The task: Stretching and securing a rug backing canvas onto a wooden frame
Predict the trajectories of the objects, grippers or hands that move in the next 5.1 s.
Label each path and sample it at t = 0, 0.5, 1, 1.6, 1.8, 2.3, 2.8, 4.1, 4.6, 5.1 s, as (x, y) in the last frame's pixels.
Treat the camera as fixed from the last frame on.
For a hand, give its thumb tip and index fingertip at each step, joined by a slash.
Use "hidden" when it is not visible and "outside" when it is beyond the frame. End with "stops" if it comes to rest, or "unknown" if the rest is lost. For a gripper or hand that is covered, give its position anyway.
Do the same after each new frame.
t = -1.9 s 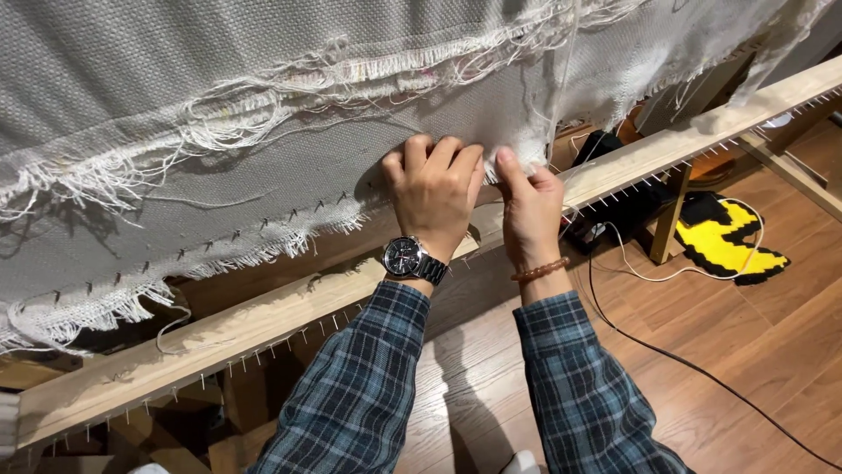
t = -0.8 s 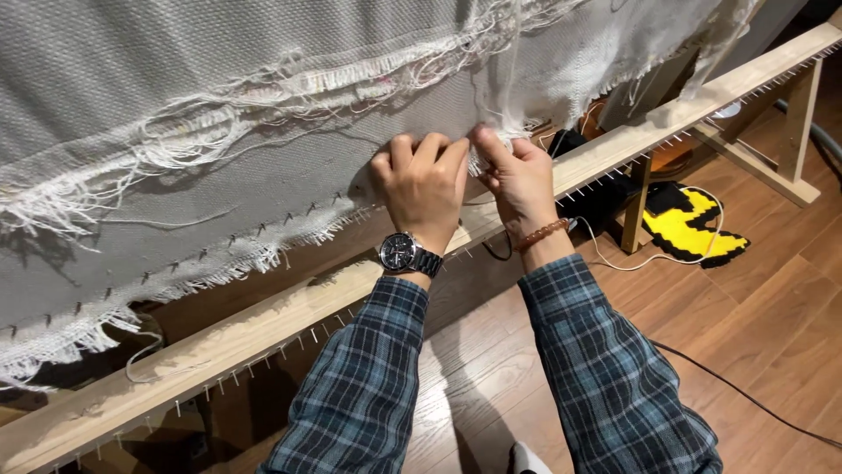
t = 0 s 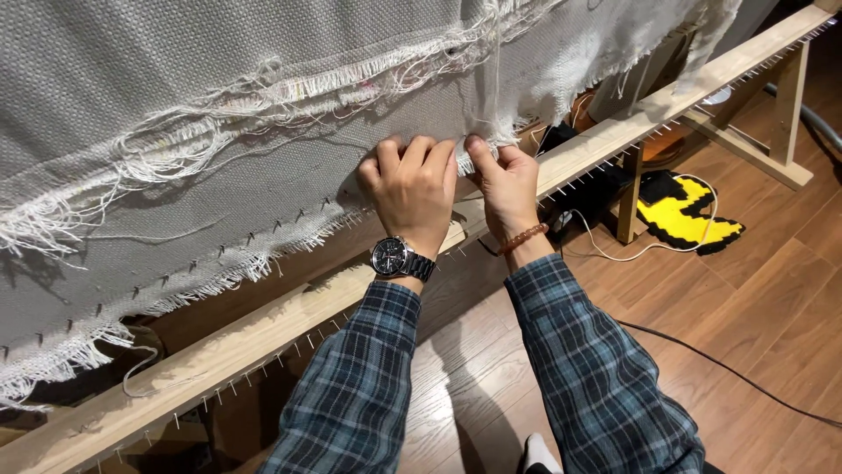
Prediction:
gray rug backing canvas with frayed edges: (305, 121) (310, 109) (315, 111) (315, 111) (314, 112) (313, 112) (318, 110) (384, 50) (388, 39) (398, 30)
left hand: (448, 147)/(450, 146) (471, 137)/(465, 143) (466, 133)/(462, 141) (466, 134)/(460, 145) (468, 135)/(462, 145) (479, 128)/(474, 140) (479, 128)/(476, 136) (510, 113)/(502, 125) (512, 115)/(508, 117) (513, 113)/(506, 111)
right hand: (477, 145)/(479, 155) (481, 126)/(486, 134) (488, 130)/(493, 150) (483, 130)/(488, 153) (480, 130)/(485, 151) (494, 122)/(500, 135) (503, 116)/(502, 138) (519, 119)/(529, 117) (514, 138)/(521, 141) (527, 120)/(535, 139)

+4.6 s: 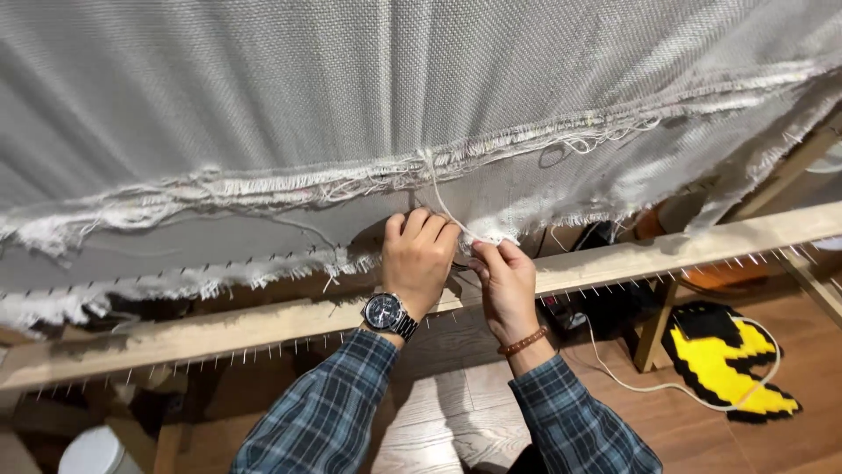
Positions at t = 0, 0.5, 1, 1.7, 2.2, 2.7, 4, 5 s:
gray rug backing canvas with frayed edges: (368, 138) (369, 138) (381, 128) (387, 130) (416, 136) (403, 128) stops
left hand: (457, 230)/(455, 230) (460, 228)/(457, 223) (464, 232)/(458, 227) (478, 232)/(479, 227) (480, 236)/(484, 227) (479, 233)/(485, 226) (493, 232)/(495, 225) (512, 250)/(497, 251)
right hand: (474, 243)/(480, 248) (484, 233)/(488, 253) (482, 228)/(484, 246) (546, 256)/(571, 247) (499, 227)/(504, 234) (494, 224)/(498, 238) (518, 228)/(526, 262) (521, 231)/(524, 240)

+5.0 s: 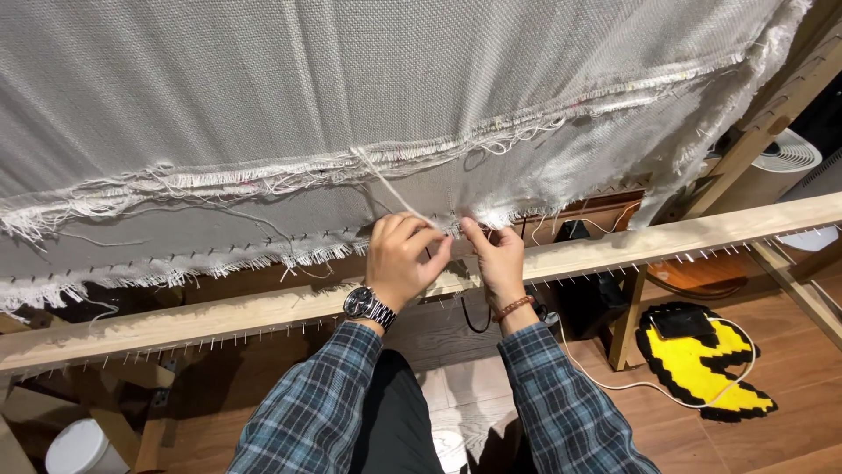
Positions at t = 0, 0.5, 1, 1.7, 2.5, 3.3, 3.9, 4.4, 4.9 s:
left hand: (449, 238)/(438, 240) (456, 220)/(456, 215) (453, 216)/(452, 216) (455, 216)/(454, 217) (472, 216)/(475, 213) (475, 215)/(473, 214) (486, 212)/(481, 217) stops
right hand: (465, 223)/(470, 232) (477, 215)/(479, 238) (480, 218)/(484, 248) (480, 217)/(483, 246) (483, 218)/(487, 232) (493, 222)/(497, 244) (500, 209)/(505, 212) stops

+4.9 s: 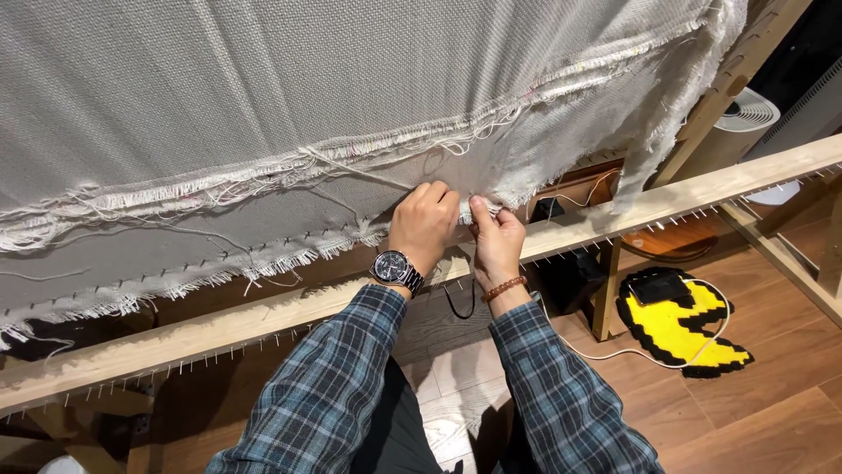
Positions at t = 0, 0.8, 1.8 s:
left hand: (454, 202)/(450, 208) (471, 197)/(469, 199) (484, 192)/(481, 194)
right hand: (474, 198)/(478, 203) (490, 191)/(495, 202) (500, 184)/(503, 186)

